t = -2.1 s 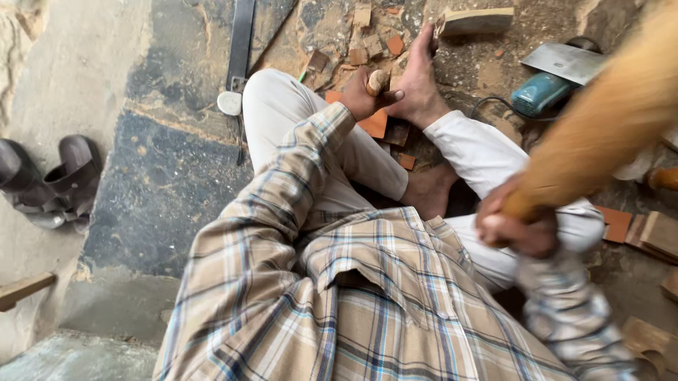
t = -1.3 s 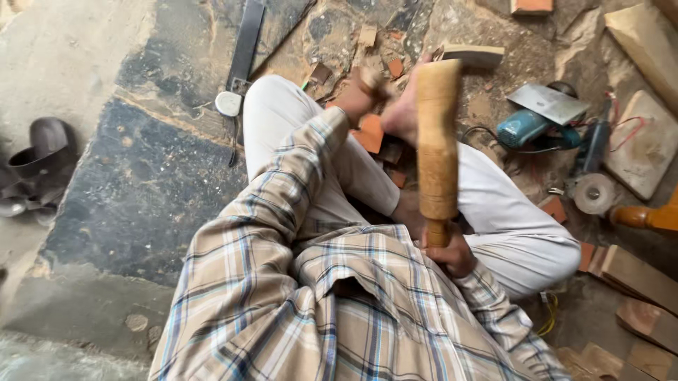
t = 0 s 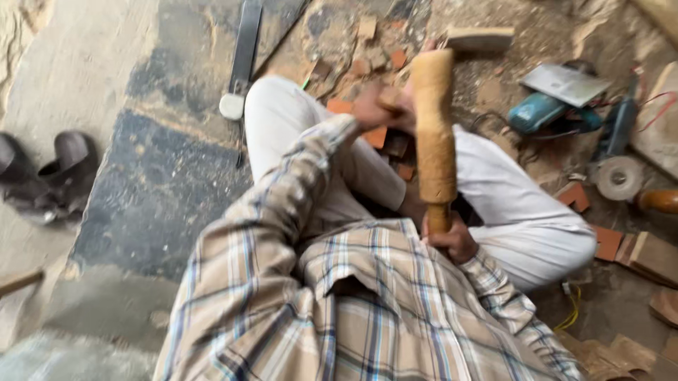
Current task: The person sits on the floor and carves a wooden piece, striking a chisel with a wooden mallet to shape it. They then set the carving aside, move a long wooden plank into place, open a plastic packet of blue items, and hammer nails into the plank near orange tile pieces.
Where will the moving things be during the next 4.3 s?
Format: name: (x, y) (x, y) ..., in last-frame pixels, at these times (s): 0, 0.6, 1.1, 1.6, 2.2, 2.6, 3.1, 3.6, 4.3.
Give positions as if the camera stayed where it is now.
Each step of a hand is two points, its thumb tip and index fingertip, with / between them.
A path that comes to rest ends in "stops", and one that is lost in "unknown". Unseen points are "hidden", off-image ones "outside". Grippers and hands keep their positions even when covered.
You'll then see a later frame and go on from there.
wooden mallet: (435, 138) (557, 130) (390, 132) (478, 133) (592, 215) (424, 146) (462, 156) (443, 140) (391, 108)
wood-handled chisel: (389, 101) (378, 91) (371, 85) (365, 78) (384, 102) (367, 70) (369, 102) (354, 82) hidden
left hand: (407, 115)/(400, 96) (397, 107)/(382, 96) (385, 113)/(383, 94) (389, 89)/(379, 86) (405, 114)/(397, 84) (391, 89)/(380, 84) (391, 99)/(375, 96) (380, 75)/(368, 87) (378, 83)/(374, 88)
right hand: (426, 240)/(431, 235) (405, 164)/(442, 120) (371, 90)/(419, 47) (435, 234)/(437, 223) (374, 102)/(431, 35) (427, 239)/(430, 235) (439, 247)/(441, 244) (436, 244)/(437, 239) (419, 204)/(423, 203)

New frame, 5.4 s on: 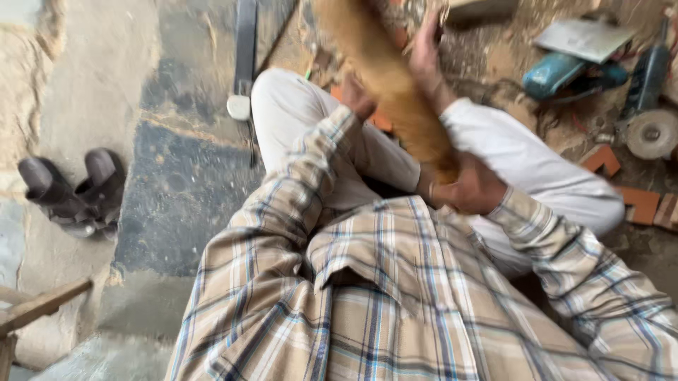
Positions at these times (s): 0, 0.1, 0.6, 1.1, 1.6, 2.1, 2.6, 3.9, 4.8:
wooden mallet: (397, 90) (394, 107) (565, 122) (443, 115) (416, 118) (521, 120) (573, 169) (496, 112) (415, 100)
wood-handled chisel: hidden hidden (390, 81) (364, 56) (364, 88) (366, 55) (395, 94) (389, 92) (376, 91)
left hand: (391, 79)/(378, 68) (397, 88)/(387, 59) (406, 106)/(401, 73) (393, 69)/(378, 65) (392, 88)/(379, 61) (385, 56)/(371, 57) (400, 114)/(408, 86) (400, 113)/(400, 80) (400, 101)/(391, 81)
right hand: (433, 187)/(444, 179) (433, 208)/(436, 188) (443, 213)/(447, 196) (445, 214)/(450, 211) (396, 43)/(410, 10) (454, 227)/(456, 216) (475, 228)/(480, 205) (429, 202)/(431, 194) (436, 193)/(440, 187)

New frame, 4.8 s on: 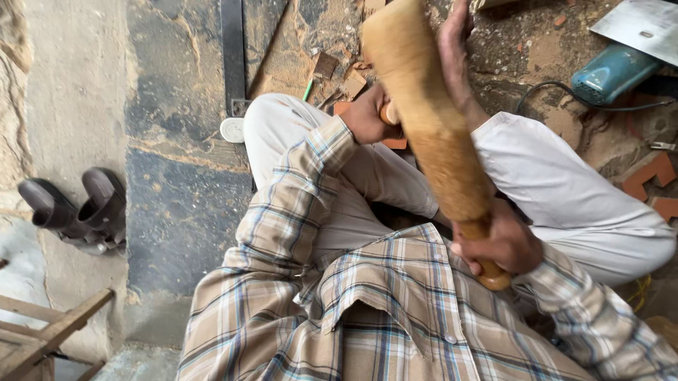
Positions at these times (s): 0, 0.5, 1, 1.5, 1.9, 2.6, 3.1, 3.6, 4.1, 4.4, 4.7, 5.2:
wooden mallet: (436, 132) (513, 123) (544, 142) (469, 144) (486, 153) (421, 164) (517, 174) (478, 167) (459, 150) (433, 164) (421, 163) (440, 159)
wood-handled chisel: (390, 113) (386, 98) (396, 98) (348, 51) (403, 91) (385, 72) (373, 60) (382, 67) (398, 97) (371, 75) (377, 85) (385, 99)
left hand: (418, 127)/(408, 101) (419, 121)/(396, 116) (418, 117)/(399, 108) (397, 64)/(374, 74) (426, 104)/(425, 82) (409, 98)/(404, 70) (398, 70)/(391, 64) (416, 87)/(403, 75) (425, 98)/(424, 76) (413, 79)/(414, 66) (423, 100)/(418, 76) (408, 97)/(406, 103)
right hand: (457, 248)/(462, 239) (470, 244)/(472, 238) (488, 254)/(493, 252) (475, 261)/(481, 259) (447, 243)/(462, 253) (436, 240)/(443, 239) (456, 272)/(460, 265) (454, 260)/(463, 255) (445, 257)/(453, 249) (445, 257)/(450, 251) (436, 250)/(439, 232) (439, 252)/(437, 237)

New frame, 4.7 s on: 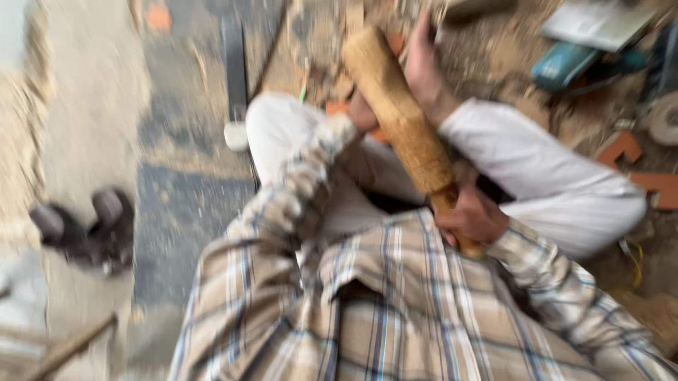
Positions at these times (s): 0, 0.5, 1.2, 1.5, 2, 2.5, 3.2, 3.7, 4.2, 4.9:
wooden mallet: (406, 127) (421, 116) (403, 129) (459, 121) (421, 128) (574, 209) (552, 313) (552, 313) (552, 313) hidden
wood-handled chisel: (363, 87) (372, 99) (370, 92) (369, 89) (362, 84) (331, 48) (335, 81) (334, 47) (382, 148) outside
notched orange wooden piece: (341, 110) (341, 110) (341, 110) (341, 110) (341, 110) (341, 110) (362, 104) (433, 69) (554, 142) (411, 27)
left hand: (405, 97)/(398, 78) (392, 95)/(391, 102) (394, 96)/(393, 77) (392, 90)/(376, 94) (382, 74)/(369, 61) (361, 40)/(350, 46) (335, 89)/(330, 77) (364, 69)/(354, 50) (416, 120)/(417, 91) outside
right hand: (431, 222)/(432, 205) (434, 221)/(431, 206) (431, 219)/(435, 213) (454, 236)/(456, 232) (447, 224)/(451, 225) (499, 269)/(511, 260) (416, 124)/(434, 26) (413, 104)/(414, 31) (424, 93)/(403, 64) (609, 220)/(610, 217)

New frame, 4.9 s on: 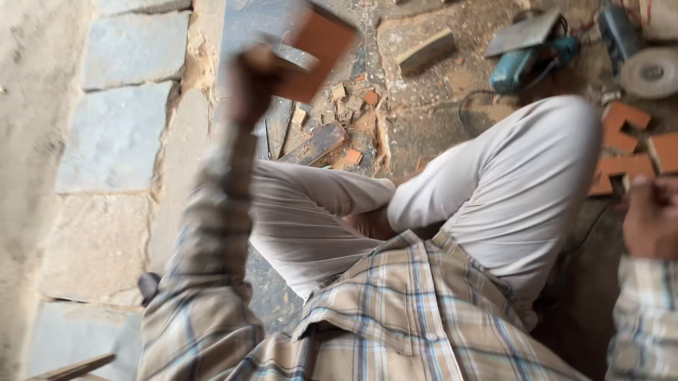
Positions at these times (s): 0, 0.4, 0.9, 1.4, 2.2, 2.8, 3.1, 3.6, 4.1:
wood-handled chisel: (254, 61) (382, 112) (281, 106) (283, 103) (279, 103) (279, 96) (276, 113) stops
notched orange wooden piece: (312, 53) (406, 126) (392, 122) (395, 107) (423, 133) (403, 121) stops
small tan wood scrap: (339, 92) (339, 92) (339, 92) (339, 92) (339, 92) (350, 95) (347, 98) (344, 104) (307, 17)
brown wood scraps: (300, 116) (300, 116) (300, 116) (300, 116) hidden hidden hidden (273, 66) (256, 48)
left hand: (282, 67)/(277, 64) (391, 122)/(391, 119) (299, 126)/(285, 119) (305, 130)/(297, 112) (317, 129)/(304, 108) (314, 127)/(315, 127) (345, 131)/(346, 119) (331, 116)/(325, 110) (324, 97)/(330, 100)
right hand: (629, 179)/(636, 180) (500, 135)/(505, 134) (420, 121)/(398, 113) (422, 109)/(409, 127) (437, 132)/(426, 130) (354, 104)/(351, 98) (367, 115)/(357, 104) (346, 106)/(341, 96) (309, 29)/(301, 10)

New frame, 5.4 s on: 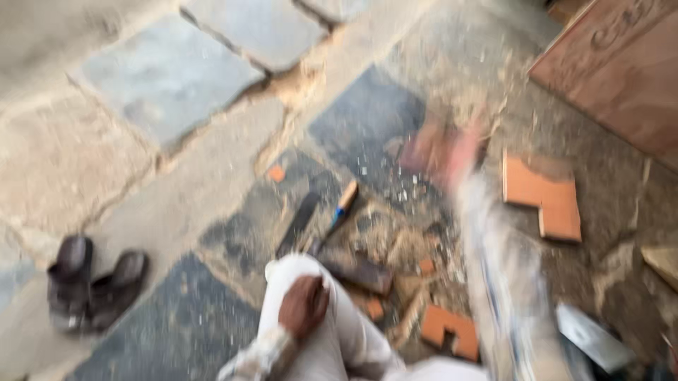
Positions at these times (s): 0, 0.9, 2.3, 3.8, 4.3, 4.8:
notched orange wooden piece: (450, 330) (449, 331) (455, 299) stops
left hand: (324, 291)/(320, 283) (326, 285)/(327, 276) (236, 284)/(222, 256) (388, 272)/(391, 260) outside outside
right hand: (444, 184)/(419, 190) (439, 344)/(459, 320) (413, 308)/(422, 287) outside outside outside

